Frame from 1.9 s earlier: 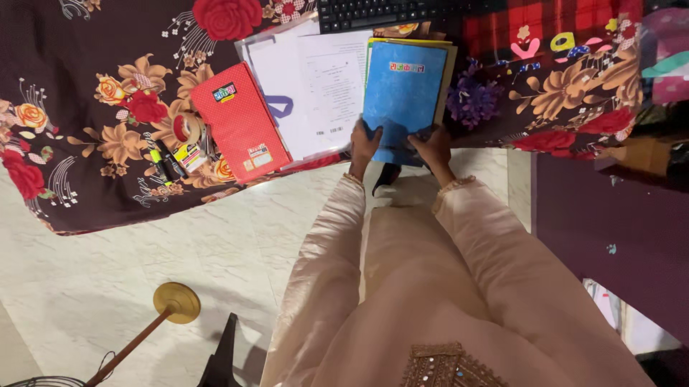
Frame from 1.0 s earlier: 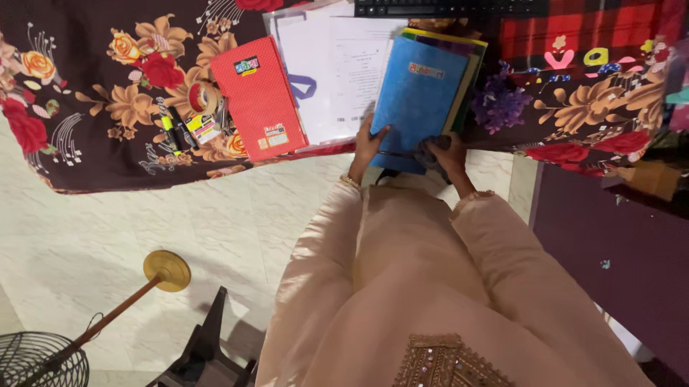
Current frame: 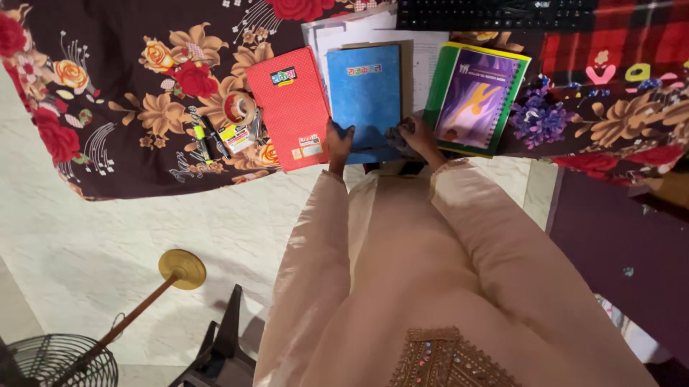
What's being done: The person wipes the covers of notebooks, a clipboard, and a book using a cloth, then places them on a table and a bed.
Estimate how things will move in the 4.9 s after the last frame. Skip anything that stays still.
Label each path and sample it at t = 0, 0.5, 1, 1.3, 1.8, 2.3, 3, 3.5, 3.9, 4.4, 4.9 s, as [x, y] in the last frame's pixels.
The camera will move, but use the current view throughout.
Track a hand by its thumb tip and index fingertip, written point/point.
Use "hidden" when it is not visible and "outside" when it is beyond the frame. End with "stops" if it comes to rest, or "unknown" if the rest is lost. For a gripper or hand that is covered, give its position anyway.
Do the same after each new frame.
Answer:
blue notebook with brown board: [366, 103] [366, 41] stops
purple spiral notebook: [479, 99] [491, 83] [494, 81] [484, 95] [413, 92] [359, 92] [349, 88] stops
green butterfly notebooks: [444, 91] [444, 91] [444, 91] [444, 91] [444, 91] [444, 91] [461, 81] [456, 80] [446, 86] [434, 130] [415, 176]
grey cloth: [399, 137] [465, 127] [461, 134] [462, 145] [427, 132] [383, 123] [464, 125] [458, 124] [442, 123] [410, 139] [397, 151]
left hand: [357, 120]/[331, 107] [416, 122]/[408, 97] [443, 122]/[426, 91] [442, 119]/[426, 94] [384, 114]/[370, 99] [349, 117]/[337, 108] [424, 116]/[428, 94] [428, 97]/[405, 96] [407, 97]/[395, 78] [367, 129]/[371, 108] [358, 159]/[364, 132]
right hand: [395, 126]/[401, 119] [463, 124]/[498, 112] [460, 116]/[487, 111] [466, 125]/[469, 119] [430, 117]/[433, 98] [378, 113]/[386, 107] [469, 113]/[492, 112] [449, 119]/[474, 112] [431, 128]/[457, 114] [383, 152]/[390, 132] [376, 161]/[387, 144]

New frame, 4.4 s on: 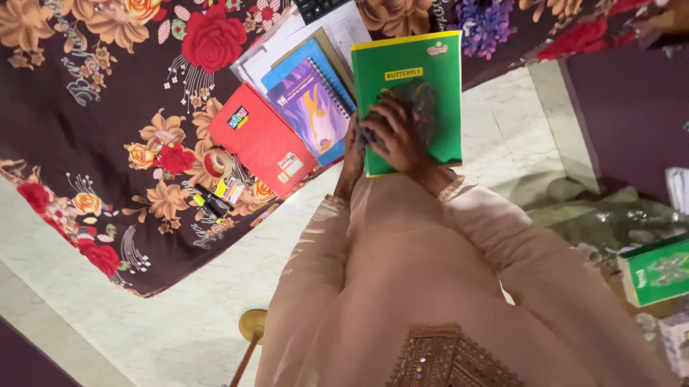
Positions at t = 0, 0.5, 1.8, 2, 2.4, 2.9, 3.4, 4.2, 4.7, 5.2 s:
green butterfly notebooks: [411, 102] [393, 168] [490, 271] [474, 259] [473, 293] [461, 307] [499, 311] [567, 361] [514, 330] [497, 332]
grey cloth: [390, 120] [362, 136] [460, 257] [468, 268] [462, 292] [451, 269] [409, 285] [466, 310] [465, 334] [465, 343]
left hand: [360, 130]/[358, 110] [358, 160]/[355, 134] [398, 206]/[409, 187] [396, 197]/[408, 192] [405, 183]/[410, 186] [443, 242]/[454, 255] [465, 250]/[483, 271] [503, 258]/[529, 282] [466, 238]/[458, 230] [435, 272]/[446, 245]
right hand: [372, 144]/[365, 122] [349, 153]/[349, 134] [475, 249]/[483, 242] [468, 262]/[471, 247] [440, 303]/[457, 282] [439, 265]/[447, 257] [388, 303]/[396, 296] [453, 306]/[469, 308] [480, 343]/[483, 322] [481, 345]/[483, 326]

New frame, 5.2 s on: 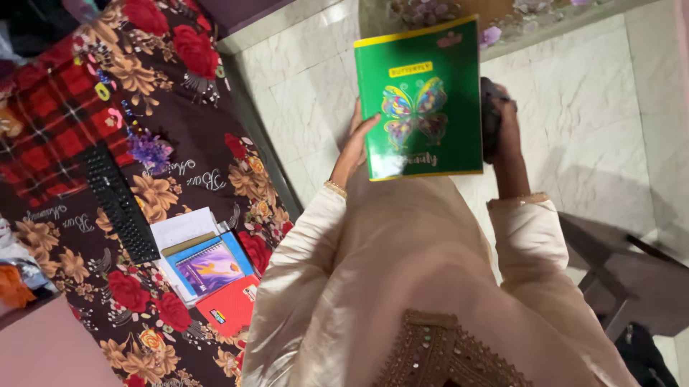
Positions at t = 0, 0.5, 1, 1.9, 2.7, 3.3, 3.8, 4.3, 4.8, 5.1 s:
green butterfly notebooks: [420, 102] [415, 93] [396, 93] outside outside outside outside stops
grey cloth: [491, 116] [395, 120] [438, 103] [474, 62] outside outside [452, 59] [442, 111] [370, 145] [332, 157]
left hand: [383, 120]/[373, 91] [365, 115]/[361, 97] [370, 112]/[362, 89] [376, 59]/[375, 43] outside outside [407, 65]/[407, 49] [423, 111]/[419, 90] [350, 139]/[332, 128] [307, 154]/[312, 139]
right hand: [502, 99]/[487, 83] [384, 137]/[375, 126] [426, 99]/[434, 89] [457, 74]/[458, 76] [455, 6]/outside [454, 2]/outside [435, 66]/[451, 49] [431, 133]/[435, 110] [371, 169]/[366, 142] [338, 181]/[318, 149]

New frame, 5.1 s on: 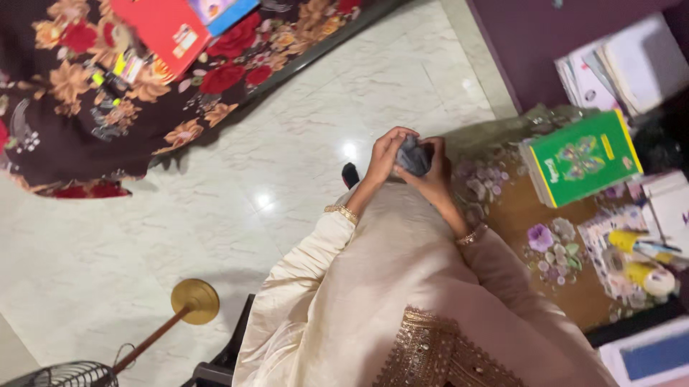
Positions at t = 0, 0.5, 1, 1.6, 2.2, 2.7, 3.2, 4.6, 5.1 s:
red notebook: [162, 27] [162, 27] [162, 27] [162, 27] outside outside outside outside outside
grey cloth: [412, 157] [373, 115] [341, 80] [287, 46] [277, 34] [302, 48] [282, 34] [264, 23] outside
left hand: [403, 135]/[416, 135] [355, 103]/[360, 93] [314, 70]/[331, 61] [265, 47]/[270, 40] [249, 43]/[225, 49] [231, 34]/[238, 39] [234, 34]/[237, 30] [277, 56]/[292, 41] [300, 65]/[287, 35]
right hand: [396, 168]/[421, 143] [356, 127]/[363, 98] [324, 81]/[322, 70] [274, 37]/[277, 38] [262, 21]/[267, 26] [298, 17]/[293, 36] [274, 12]/[274, 13] [275, 44]/[257, 27] outside

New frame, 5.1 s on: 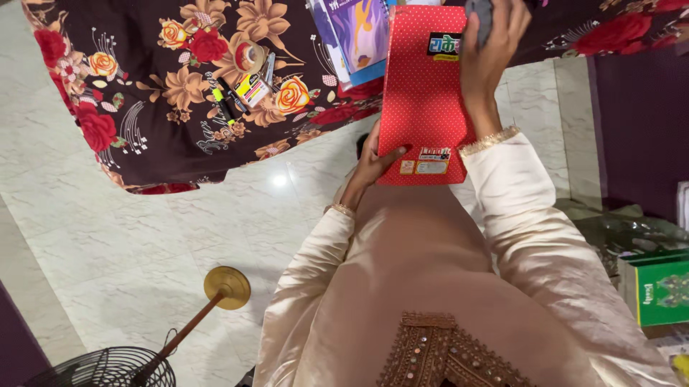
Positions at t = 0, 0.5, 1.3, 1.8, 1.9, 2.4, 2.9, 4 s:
red notebook: [428, 95] [443, 96] [441, 102] [421, 142] [423, 146] [443, 220] [436, 237] [438, 240]
grey cloth: [480, 17] [390, 130] [467, 165] [417, 217] [401, 227] [412, 198] [478, 227] [380, 280]
left hand: [404, 149]/[395, 112] [392, 135]/[391, 108] [390, 133]/[389, 108] [398, 144]/[400, 132] [401, 147]/[409, 145] [409, 188]/[426, 186] [422, 215]/[436, 213] [419, 235]/[428, 232]
right hand: [469, 16]/outside [393, 148]/[389, 136] [447, 164]/[475, 158] [396, 222]/[420, 212] [384, 232]/[405, 216] [396, 201]/[409, 186] [466, 222]/[496, 217] [380, 272]/[395, 261]

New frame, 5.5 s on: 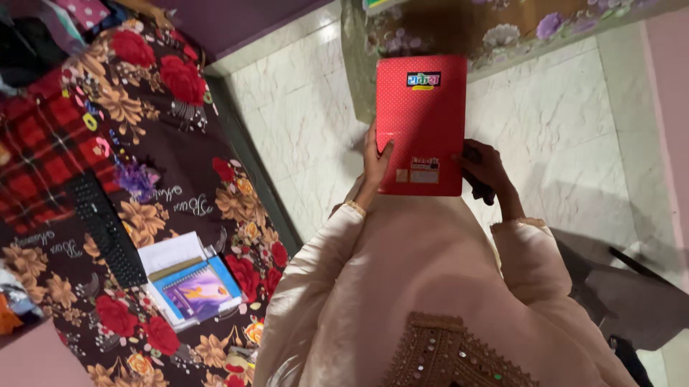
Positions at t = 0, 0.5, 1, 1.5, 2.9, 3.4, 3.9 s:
red notebook: [421, 126] [431, 76] [430, 66] [440, 42] [451, 37] [452, 32] [446, 26]
grey cloth: [478, 177] [455, 146] [431, 133] [439, 111] [487, 93] [491, 94] [483, 96]
left hand: [392, 141]/[380, 118] [397, 85]/[393, 55] [420, 56]/[417, 27] [434, 42]/[431, 11] [417, 88]/[398, 49] [412, 81]/[398, 47] [420, 79]/[406, 54]
right hand: [454, 156]/[458, 143] [440, 125]/[443, 119] [422, 108]/[422, 114] [421, 89]/[427, 94] [482, 66]/[515, 43] [481, 65]/[516, 38] [468, 72]/[483, 63]

